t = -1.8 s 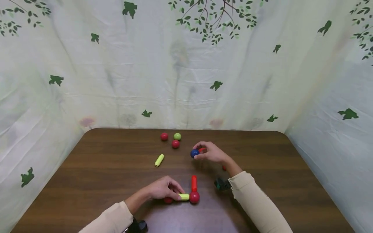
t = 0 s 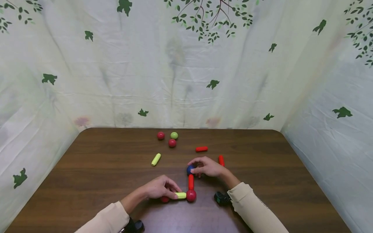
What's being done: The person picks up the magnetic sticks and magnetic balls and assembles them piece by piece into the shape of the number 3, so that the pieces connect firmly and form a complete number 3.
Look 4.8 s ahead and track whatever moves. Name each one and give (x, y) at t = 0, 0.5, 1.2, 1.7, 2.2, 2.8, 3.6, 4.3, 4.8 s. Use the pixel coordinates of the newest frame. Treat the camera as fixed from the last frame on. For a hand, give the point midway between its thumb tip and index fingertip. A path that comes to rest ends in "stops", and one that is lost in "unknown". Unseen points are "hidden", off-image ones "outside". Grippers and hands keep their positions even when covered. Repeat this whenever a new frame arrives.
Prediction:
right hand: (184, 169) (184, 170) (184, 170) (187, 167) (197, 147) (195, 148) (195, 150) (190, 150) (189, 150)

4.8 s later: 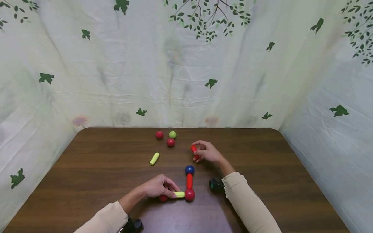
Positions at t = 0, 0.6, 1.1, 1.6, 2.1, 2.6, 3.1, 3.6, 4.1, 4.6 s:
red magnetic stick: (195, 152) (192, 157) stops
red magnetic ball: (171, 142) (171, 142) (171, 142) (171, 142) (171, 142) (171, 142) (171, 142) (171, 142) (170, 143) (166, 150)
right hand: (187, 149) (184, 154) (184, 155) (184, 156) (184, 155) (185, 151) (178, 143) (168, 139) (163, 143) (160, 150)

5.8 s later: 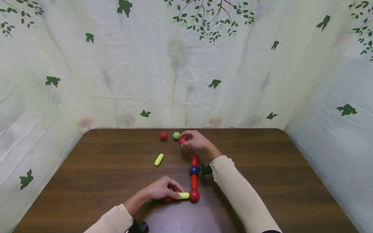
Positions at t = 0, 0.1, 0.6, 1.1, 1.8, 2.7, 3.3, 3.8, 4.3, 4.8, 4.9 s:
red magnetic ball: (183, 141) (185, 141) (194, 144) (196, 145) (197, 148) (196, 150) stops
right hand: (175, 142) (177, 142) (186, 143) (189, 143) (190, 147) stops

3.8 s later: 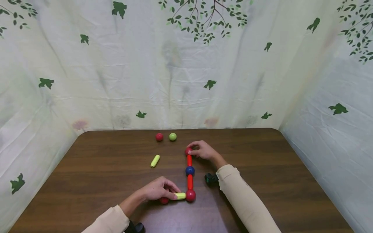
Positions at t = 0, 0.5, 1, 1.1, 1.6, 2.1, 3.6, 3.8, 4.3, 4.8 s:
red magnetic stick: hidden hidden hidden hidden (220, 163) (220, 163) (219, 160) (220, 158) (215, 154) (206, 150)
right hand: (182, 151) (183, 151) (183, 150) (184, 150) (189, 148) (206, 148) (213, 158) (212, 156) (208, 151) (199, 147)

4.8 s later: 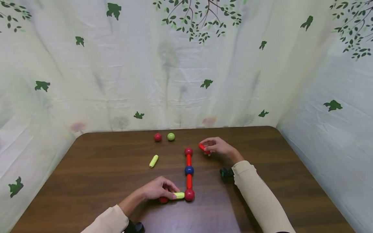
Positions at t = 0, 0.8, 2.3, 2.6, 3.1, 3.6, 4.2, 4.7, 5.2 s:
red magnetic stick: (204, 149) (190, 141) (177, 149) stops
right hand: (197, 146) (183, 141) (171, 150) (171, 150) (171, 150) (173, 149) (186, 146) (188, 157) (185, 158)

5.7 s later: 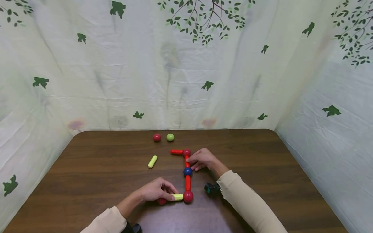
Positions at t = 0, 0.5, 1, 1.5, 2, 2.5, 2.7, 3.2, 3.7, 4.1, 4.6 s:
left hand: (171, 197) (171, 196) (171, 196) (171, 196) (171, 196) (168, 190) (163, 177) (156, 143) (166, 134) (166, 137) (168, 140)

